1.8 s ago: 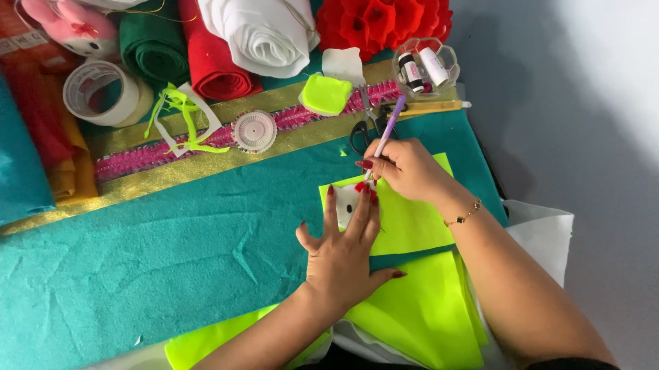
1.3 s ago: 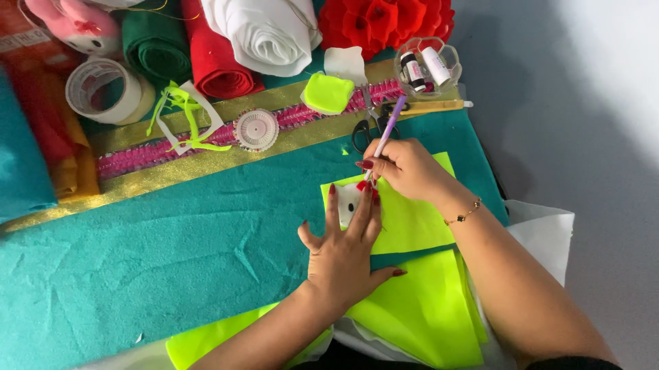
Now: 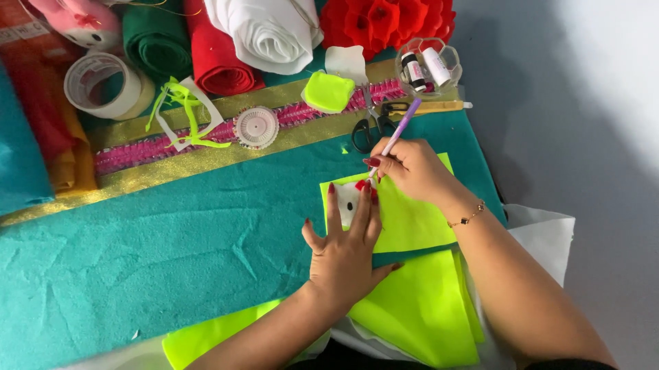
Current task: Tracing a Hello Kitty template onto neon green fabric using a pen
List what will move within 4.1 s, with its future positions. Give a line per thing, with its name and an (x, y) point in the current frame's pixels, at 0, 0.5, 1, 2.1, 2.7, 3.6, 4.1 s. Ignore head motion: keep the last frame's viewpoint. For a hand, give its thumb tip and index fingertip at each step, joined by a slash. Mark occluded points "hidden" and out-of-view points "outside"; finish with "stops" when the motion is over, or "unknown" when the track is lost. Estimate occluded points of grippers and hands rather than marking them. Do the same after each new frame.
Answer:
purple and white pen: (394, 139) (400, 139) (393, 141) (409, 145) (407, 139) stops
left hand: (402, 263)/(372, 194) (399, 261)/(372, 194) (401, 261)/(372, 194) (379, 267)/(373, 205) (375, 267)/(374, 198) (376, 266)/(374, 200) (383, 266)/(378, 202)
right hand: (375, 160)/(370, 161) (378, 160)/(373, 160) (372, 162)/(366, 166) (383, 167)/(381, 174) (380, 156)/(377, 165) (383, 162)/(378, 171) (380, 156)/(376, 164)

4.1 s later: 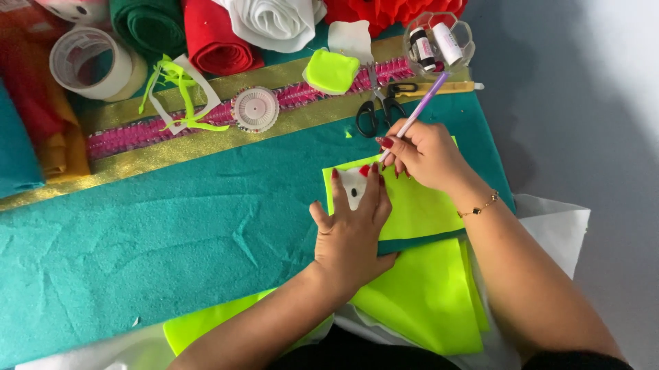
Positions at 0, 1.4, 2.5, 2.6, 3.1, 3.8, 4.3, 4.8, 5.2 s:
purple and white pen: (413, 118) (410, 101) (444, 108) (440, 110) (443, 149) (428, 141) (428, 142) (425, 144) (421, 150)
white felt Hello Kitty template: (360, 188) (352, 218) (259, 177) stops
left hand: (388, 254)/(383, 188) (349, 219)/(356, 217) (369, 229)/(307, 154) (368, 221)/(305, 155) stops
right hand: (386, 140)/(381, 148) (405, 143)/(408, 142) (423, 113)/(392, 142) (436, 106)/(399, 144) (395, 150)/(390, 143) (387, 159)/(384, 157) (385, 156)/(382, 154) (386, 157)/(382, 156) (382, 162)/(377, 158)

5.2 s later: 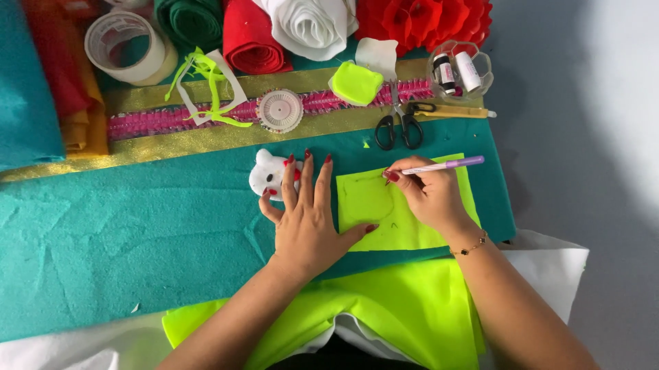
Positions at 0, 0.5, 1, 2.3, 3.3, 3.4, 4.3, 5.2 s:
purple and white pen: (433, 168) (439, 161) (434, 162) (445, 161) (507, 162) (466, 162) (529, 142) (397, 188)
left hand: (374, 227)/(327, 161) (375, 226)/(328, 160) (375, 226)/(328, 161) (370, 227)/(357, 171) (333, 205)/(312, 183) (363, 217)/(351, 187) (343, 201)/(307, 168) (358, 231)/(339, 189)
right hand: (395, 174)/(390, 170) (396, 172)/(393, 169) (397, 169)/(393, 167) (403, 177)/(401, 174) (477, 149)/(445, 137) (424, 165)/(408, 169) (510, 147)/(486, 176) (359, 186)/(350, 189)

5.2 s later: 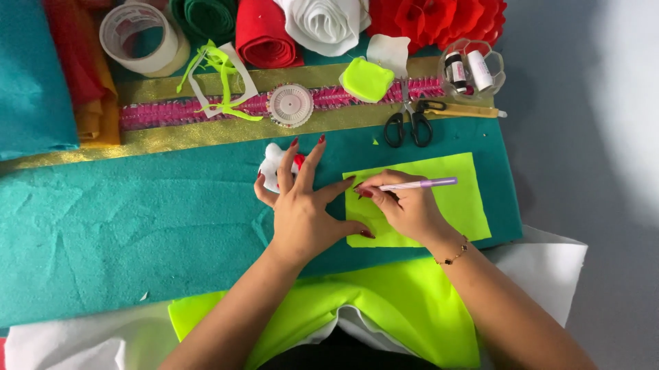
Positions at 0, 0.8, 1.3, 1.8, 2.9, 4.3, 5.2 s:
purple and white pen: (407, 186) (403, 187) (403, 185) (409, 180) (403, 178) (396, 180) (395, 174)
right hand: (368, 183)/(360, 186) (366, 189)/(359, 191) (364, 189)/(360, 194) (370, 186)/(363, 190) (365, 192)/(361, 200) (362, 196)/(360, 205) (361, 196)/(362, 210)

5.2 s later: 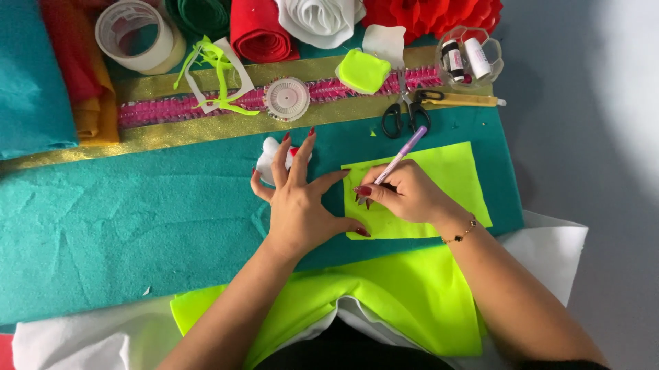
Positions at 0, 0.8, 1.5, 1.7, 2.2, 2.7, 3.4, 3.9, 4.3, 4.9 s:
purple and white pen: (392, 164) (397, 161) (395, 170) (392, 171) (393, 171) (392, 168) (406, 153) (406, 153) (391, 154) (389, 152)
left hand: (365, 228)/(343, 177) (362, 228)/(345, 178) (363, 227)/(344, 177) (363, 227)/(344, 177) (363, 227)/(344, 177) (364, 230)/(343, 177) (362, 230)/(336, 160) stops
right hand: (359, 187)/(360, 202) (361, 176)/(357, 185) (359, 186)/(360, 200) (358, 189)/(362, 206) (360, 188)/(362, 203) (359, 190)/(367, 208) (366, 171)/(360, 181) (365, 166)/(360, 171) (356, 171)/(356, 180) (353, 168)/(352, 176)

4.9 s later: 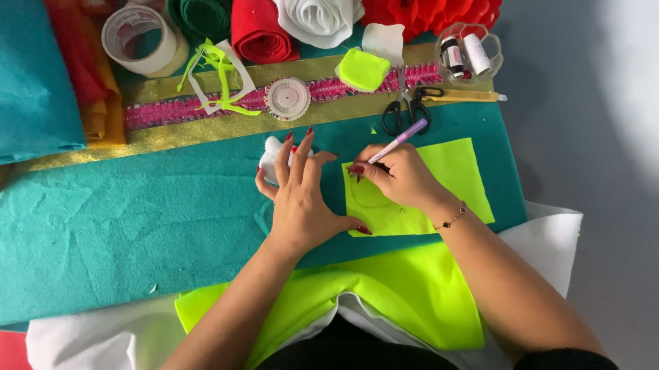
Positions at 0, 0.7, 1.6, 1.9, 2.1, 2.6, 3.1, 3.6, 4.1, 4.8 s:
purple and white pen: (389, 148) (389, 147) (442, 119) (398, 142) (392, 146) (409, 124) (406, 130) (390, 139) (405, 124) (393, 132)
left hand: (364, 229)/(335, 161) (364, 228)/(335, 161) (371, 230)/(345, 191) (385, 231)/(354, 210) (385, 230)/(353, 206) (378, 223)/(347, 211) (366, 203)/(361, 183) (379, 219)/(367, 187) (379, 221)/(366, 186) (381, 225)/(367, 184)
right hand: (354, 165)/(353, 173) (354, 166)/(354, 172) (394, 127)/(388, 123) (364, 163)/(357, 166) (359, 164)/(354, 169) (372, 149)/(368, 155) (370, 148)/(369, 156) (356, 156)/(352, 161) (368, 149)/(365, 156) (365, 154)/(363, 160)

